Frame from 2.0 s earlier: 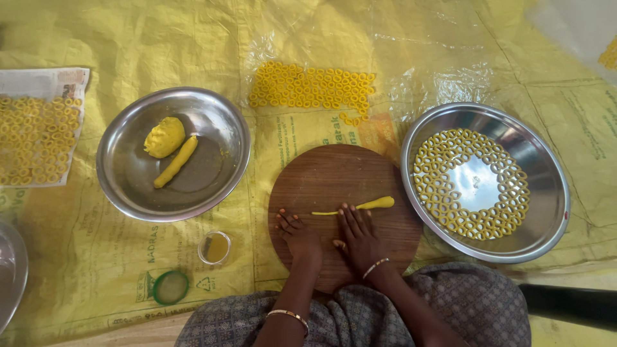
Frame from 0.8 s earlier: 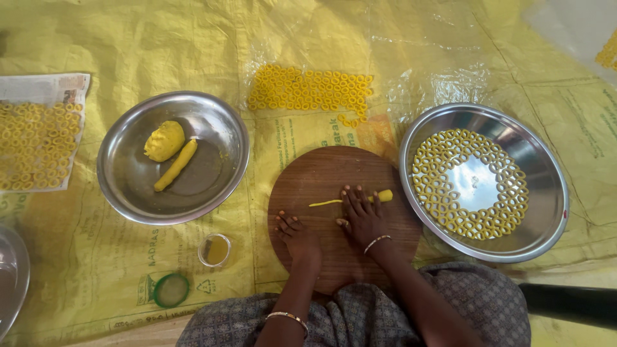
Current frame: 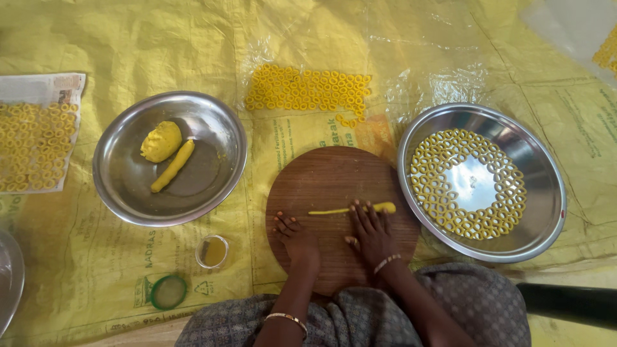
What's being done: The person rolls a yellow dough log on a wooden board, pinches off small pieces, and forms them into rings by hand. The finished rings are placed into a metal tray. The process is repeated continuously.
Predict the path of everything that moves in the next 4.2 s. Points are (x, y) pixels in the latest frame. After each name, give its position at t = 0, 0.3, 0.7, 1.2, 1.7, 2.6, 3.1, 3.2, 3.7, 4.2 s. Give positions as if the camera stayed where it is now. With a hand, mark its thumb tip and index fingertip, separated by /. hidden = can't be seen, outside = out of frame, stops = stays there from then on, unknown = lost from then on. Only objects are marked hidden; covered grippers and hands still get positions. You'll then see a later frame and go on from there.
right hand: (345, 238)/(354, 206) (347, 229)/(356, 199) (350, 217)/(359, 190) (355, 221)/(366, 193) (358, 223)/(367, 197) (367, 233)/(372, 207) (361, 236)/(371, 208) (361, 232)/(371, 204) (363, 227)/(373, 200) (368, 222)/(377, 196)

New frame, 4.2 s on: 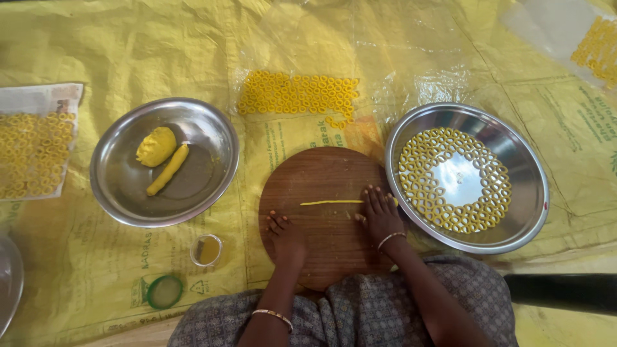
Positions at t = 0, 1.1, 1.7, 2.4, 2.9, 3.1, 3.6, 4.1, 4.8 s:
tapered yellow dough rope: (353, 201) (352, 208) (352, 210) (360, 210) stops
left hand: (298, 242)/(281, 215) (327, 214)/(326, 212) (326, 214)/(325, 212) (329, 209)/(326, 212) (326, 210)/(330, 210) (329, 210)/(329, 210) (329, 210)/(330, 212) (333, 216)/(331, 212) (323, 217)/(325, 210)
right hand: (358, 217)/(367, 192) (330, 227)/(334, 213) (326, 228)/(331, 222) (344, 215)/(341, 212) (340, 216)/(340, 213) (338, 219)/(338, 216) (339, 220)/(338, 217) (344, 217)/(341, 204) (340, 227)/(335, 213)

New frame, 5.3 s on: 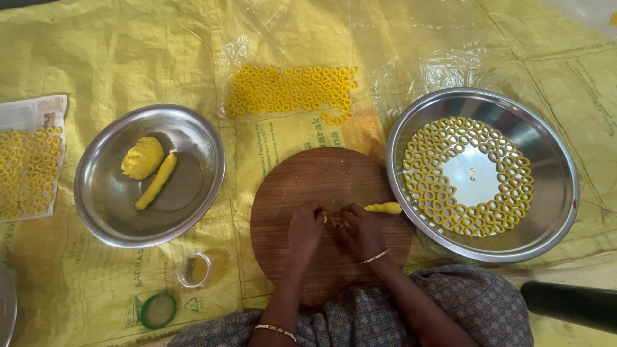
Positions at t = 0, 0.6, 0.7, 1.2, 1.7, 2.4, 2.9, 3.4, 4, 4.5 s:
small yellow dough ring: (325, 219) (331, 216) (331, 216) (337, 217) (337, 220) (312, 216) (309, 212) stops
left hand: (321, 212)/(324, 208) (327, 209)/(329, 207) (327, 208)/(329, 205) (332, 209)/(335, 209) (334, 211)/(334, 209) (309, 212)/(308, 210) (340, 219)/(338, 206) (355, 207)/(351, 209) (355, 205)/(352, 208) (356, 207)/(356, 205)
right hand: (338, 225)/(336, 216) (345, 212)/(340, 209) (340, 215)/(339, 211) (343, 214)/(342, 211) (343, 214)/(340, 210) (370, 205)/(365, 201) (368, 218)/(365, 213) (355, 228)/(358, 215) (365, 216)/(360, 212) (365, 213)/(365, 209)

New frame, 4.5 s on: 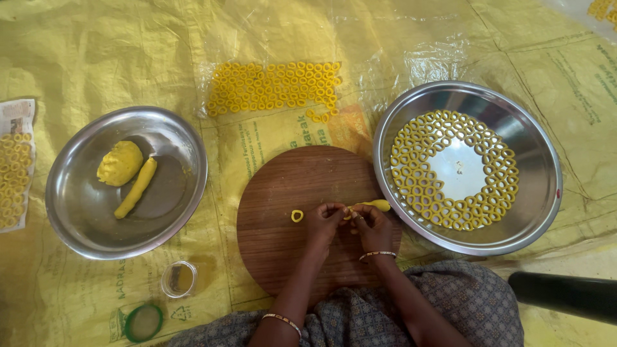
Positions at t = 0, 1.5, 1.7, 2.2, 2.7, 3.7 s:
left hand: (345, 208)/(345, 206) (335, 213)/(333, 206) (328, 205)/(327, 201) (332, 210)/(332, 203) (330, 207)/(335, 205) (334, 212)/(330, 205)
right hand: (354, 214)/(354, 209) (352, 221)/(348, 211) (349, 219)/(346, 207) (341, 215)/(340, 208) (344, 214)/(341, 209) (334, 218)/(337, 214)

